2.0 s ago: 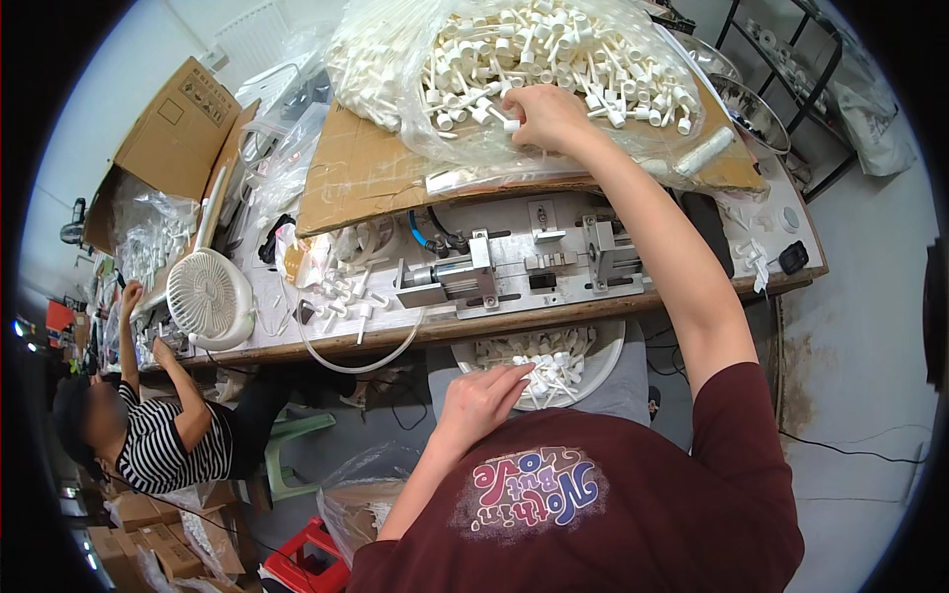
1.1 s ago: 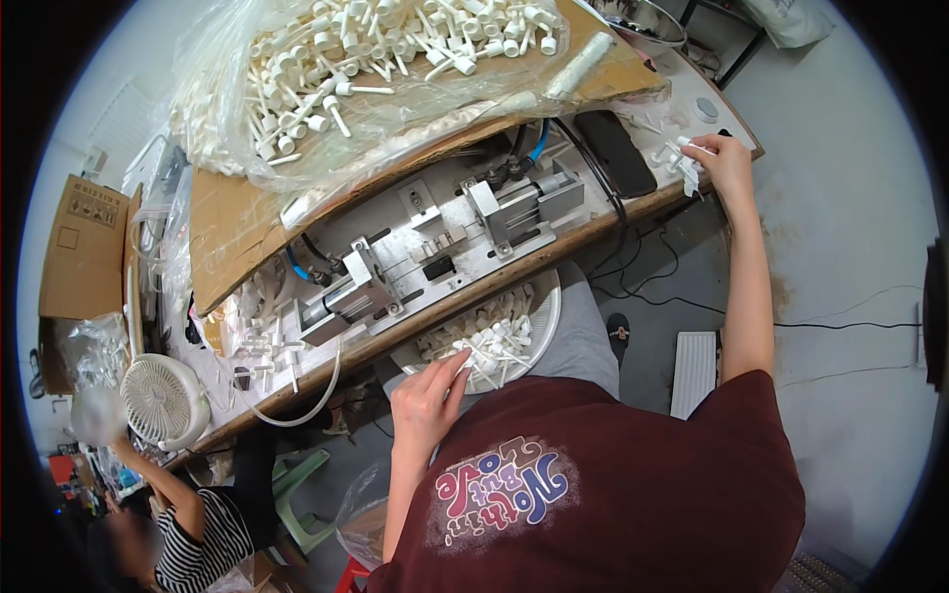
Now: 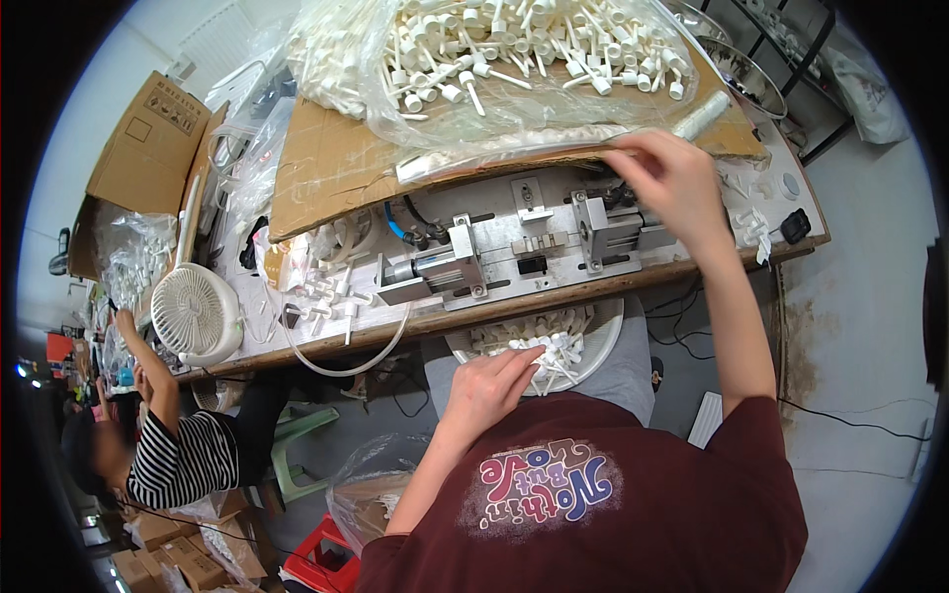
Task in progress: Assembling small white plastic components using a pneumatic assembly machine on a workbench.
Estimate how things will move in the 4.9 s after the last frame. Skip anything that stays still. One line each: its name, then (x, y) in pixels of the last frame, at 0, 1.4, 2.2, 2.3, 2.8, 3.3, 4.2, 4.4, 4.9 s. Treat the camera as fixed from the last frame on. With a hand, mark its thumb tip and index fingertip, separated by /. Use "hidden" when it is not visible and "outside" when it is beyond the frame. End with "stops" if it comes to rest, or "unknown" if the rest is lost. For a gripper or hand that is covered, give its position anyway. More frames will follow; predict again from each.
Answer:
bunch of white plastic nozzles: hidden (522, 105) (591, 118) (592, 117) (563, 232) (557, 317) (601, 243) (603, 258) (559, 271)
white plastic nozzle: hidden hidden hidden hidden hidden hidden (527, 238) (529, 237) (530, 270)
left hand: (531, 370)/(540, 350) (532, 374)/(544, 354) (527, 372)/(538, 352) (531, 374)/(540, 351) (518, 311)/(527, 283) (543, 345)/(545, 289) (540, 291)/(541, 271) (540, 291)/(540, 271) (563, 323)/(562, 297)
right hand: (612, 159)/(624, 152) (510, 126)/(513, 89) (567, 120)/(577, 100) (567, 118)/(577, 103) (544, 252)/(543, 206) (542, 337)/(533, 314) (616, 268)/(609, 249) (605, 283)/(605, 270) (564, 311)/(570, 296)

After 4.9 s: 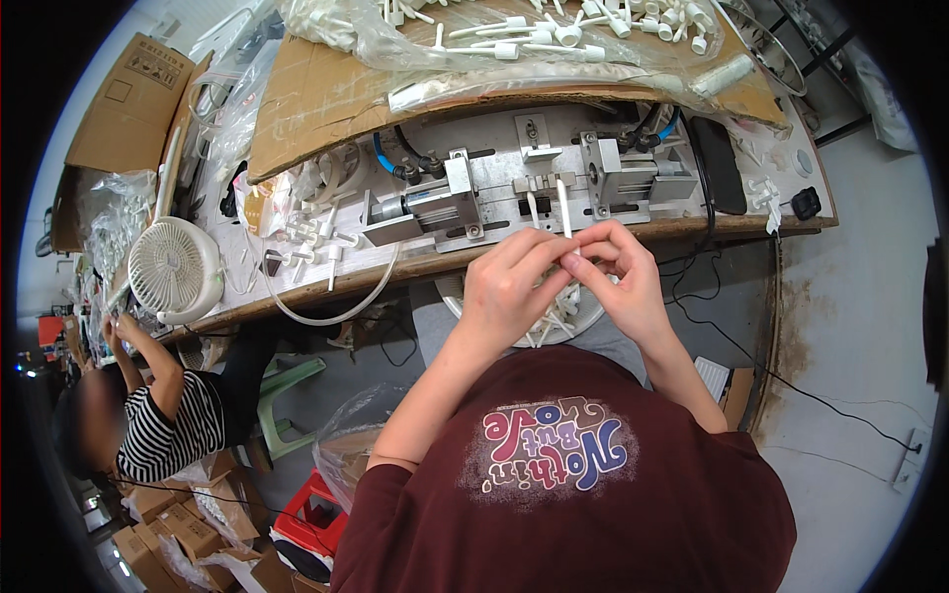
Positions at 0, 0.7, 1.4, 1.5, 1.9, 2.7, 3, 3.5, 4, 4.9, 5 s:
round white plastic basket: (560, 311) (560, 311) (560, 311) (560, 311) (496, 322) (521, 300) (536, 309) stops
bunch of white plastic nozzles: (565, 215) (534, 180) hidden hidden hidden hidden hidden hidden hidden hidden hidden
bunch of white plastic nozzles: hidden hidden hidden hidden hidden hidden hidden (549, 41) (564, 30) (547, 195) (548, 198)
left hand: (567, 272)/(568, 243) (542, 237)/(541, 217) (553, 323)/(551, 292) (544, 315)/(540, 281) (476, 291)/(457, 285) (474, 320)/(446, 290) (506, 324)/(494, 278) (507, 330)/(503, 285) (534, 309)/(520, 252) (489, 199)/(556, 195) (502, 201)/(561, 193)
right hand: (569, 259)/(575, 243) (586, 252)/(586, 236) (578, 311)/(568, 285) (570, 319)/(556, 282) (539, 316)/(539, 274) (551, 348)/(538, 308) (579, 100)/(573, 73) (528, 54)/(545, 30) (549, 36)/(569, 14) (513, 233)/(533, 206) (520, 248)/(535, 209)

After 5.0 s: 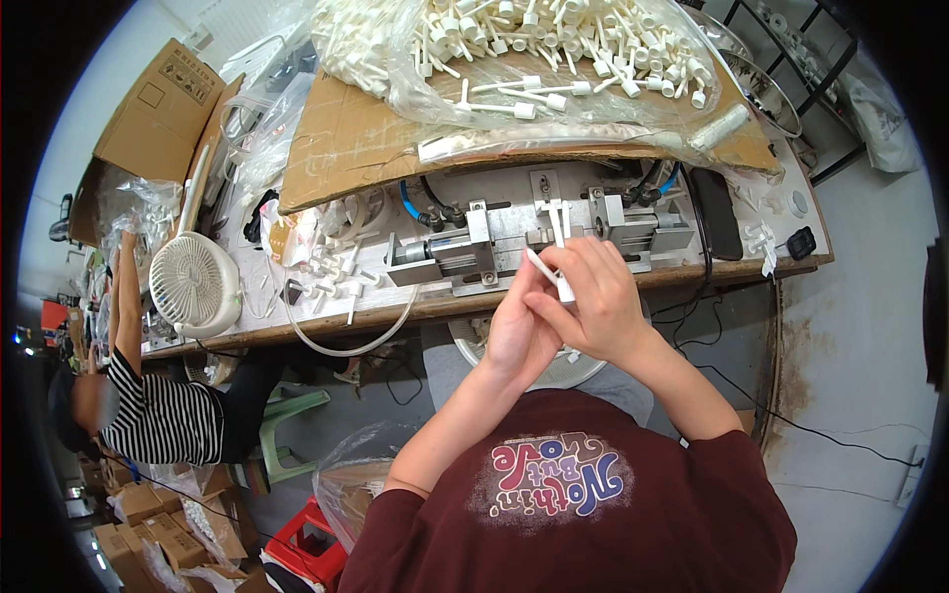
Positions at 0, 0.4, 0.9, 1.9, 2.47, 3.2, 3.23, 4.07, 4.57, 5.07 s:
bunch of white plastic nozzles: (558, 249) (544, 277) (534, 289) (488, 306) (479, 302) (485, 307) (485, 306) (503, 286) (545, 231) (545, 228)
white plastic nozzle: hidden (560, 265) (573, 280) (542, 231) (544, 227) hidden hidden hidden hidden hidden
left hand: (516, 251)/(569, 245) (494, 255)/(559, 250) (532, 272)/(559, 271) (478, 287)/(507, 298) (476, 284)/(498, 265) (501, 293)/(517, 276) (503, 294)/(518, 277) (516, 325)/(507, 292) (549, 288)/(551, 265) (551, 282)/(553, 261)
right hand: (531, 294)/(546, 259) (549, 318)/(545, 269) (551, 335)/(554, 293) (547, 280)/(550, 267) (546, 283)/(542, 260) (557, 303)/(557, 281) (556, 303)/(556, 282) (547, 269)/(550, 244) (520, 92)/(534, 71) (512, 112)/(518, 77)

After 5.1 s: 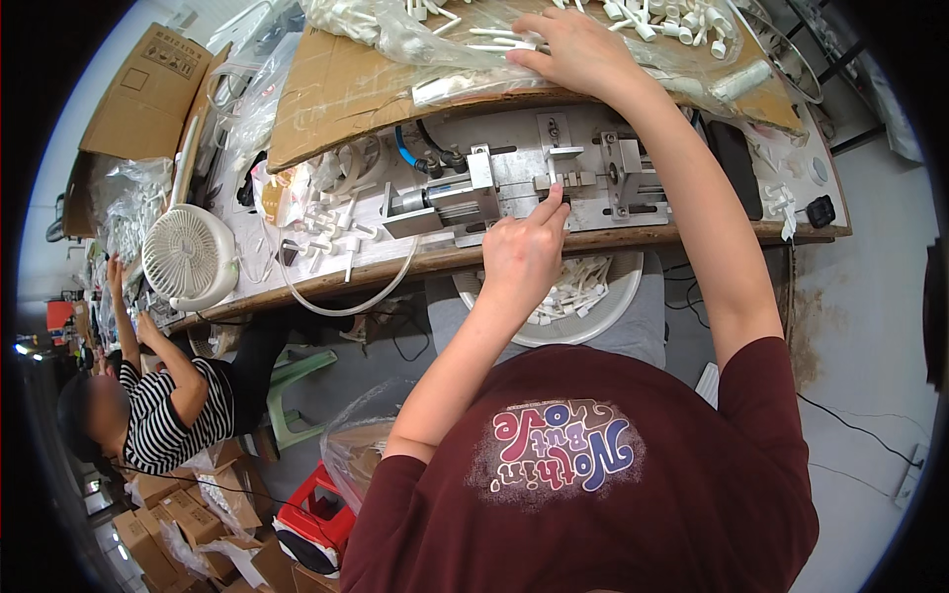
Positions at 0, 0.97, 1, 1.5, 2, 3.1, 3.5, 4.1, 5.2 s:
bunch of white plastic nozzles: (504, 42) (579, 139) (571, 157) (630, 165) (646, 164) (630, 191) (645, 224) (552, 173) hidden
white plastic nozzle: hidden (584, 192) (577, 209) (556, 203) (552, 176) hidden hidden hidden hidden
white plastic nozzle: hidden hidden hidden hidden hidden (560, 209) (551, 176) hidden hidden
left hand: (560, 233)/(563, 210) (573, 256)/(569, 211) (576, 250)/(566, 199) (564, 246)/(565, 221) (560, 236)/(562, 210) (555, 249)/(561, 227) (554, 236)/(558, 218) (557, 231)/(557, 218) (546, 308)/(542, 303)
right hand: (515, 53)/(520, 18) (618, 121)/(588, 99) (607, 144)/(576, 121) (654, 173)/(640, 146) (659, 181)/(653, 151) (640, 215)/(636, 198) (610, 261)/(635, 233) (613, 262)/(616, 255) (559, 322)/(555, 313)

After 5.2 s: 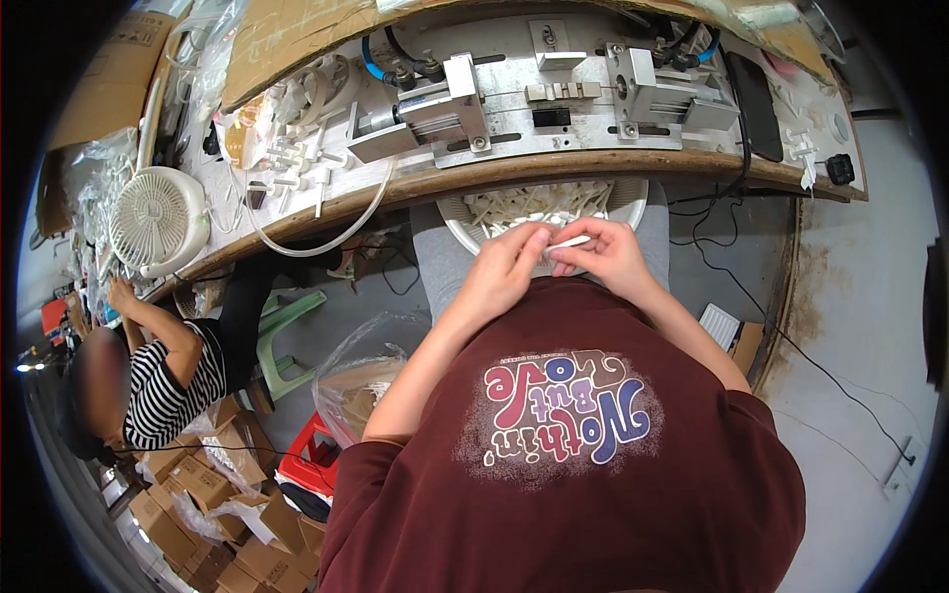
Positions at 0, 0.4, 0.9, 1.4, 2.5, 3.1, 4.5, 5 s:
white plastic nozzle: (566, 243) (588, 249) (543, 268) (567, 180) (546, 86) (556, 142) hidden hidden
white plastic nozzle: outside outside outside outside outside (601, 90) (547, 144) hidden
left hand: (542, 237)/(537, 230) (479, 194)/(468, 230) (536, 217)/(512, 258) (532, 217)/(555, 177) (555, 153)/(559, 129) (560, 190)/(560, 162) (528, 239)/(526, 228) (521, 246)/(526, 228)
right hand: (557, 252)/(552, 242) (594, 257)/(595, 246) (570, 282)/(576, 269) (595, 178)/(591, 165) outside (598, 136)/(601, 107) outside unknown

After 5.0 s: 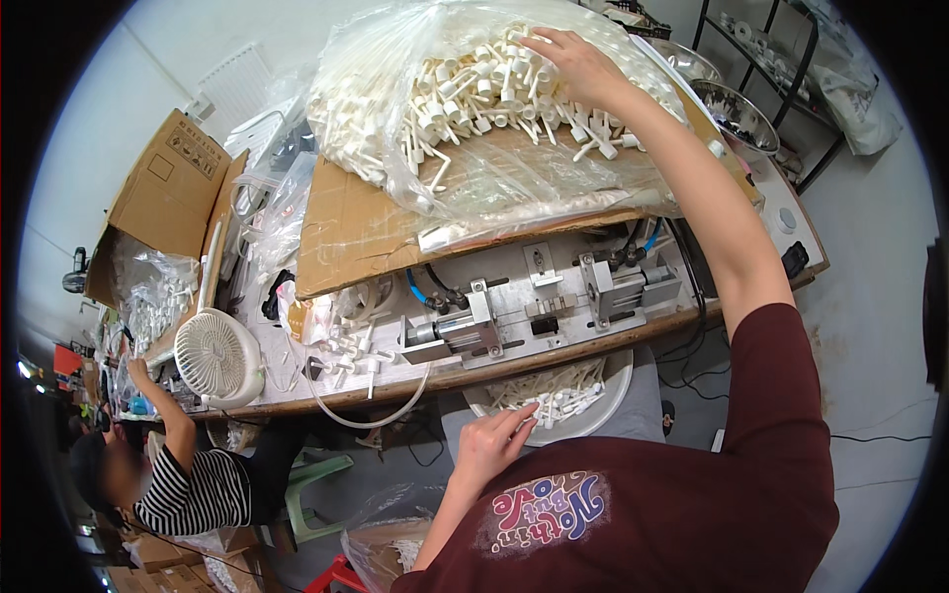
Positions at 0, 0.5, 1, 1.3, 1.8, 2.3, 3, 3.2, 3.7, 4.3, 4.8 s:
bunch of white plastic nozzles: hidden hidden hidden hidden (513, 160) (553, 172) (629, 136) (612, 199) (614, 293) (615, 315) (613, 324)
white plastic nozzle: hidden hidden hidden hidden hidden hidden hidden (575, 214) (566, 356) (540, 303) (539, 301)
left hand: (530, 422)/(533, 408) (526, 430)/(530, 415) (523, 429)/(526, 415) (526, 429)/(530, 415) (527, 433)/(531, 419) (530, 432)/(535, 416) (540, 409)/(542, 384) (538, 369)/(527, 330) (551, 384)/(549, 348) (547, 352)/(545, 338) (551, 349)/(552, 334)
right hand: (569, 81)/(522, 39) (558, 96)/(496, 53) (550, 103)/(502, 72) (526, 119)/(485, 105) (528, 172)/(502, 151) (560, 178)/(547, 156) (624, 143)/(617, 131) (620, 209)/(602, 196) (615, 302)/(595, 292) (614, 326)/(599, 314) (613, 332)/(596, 328)

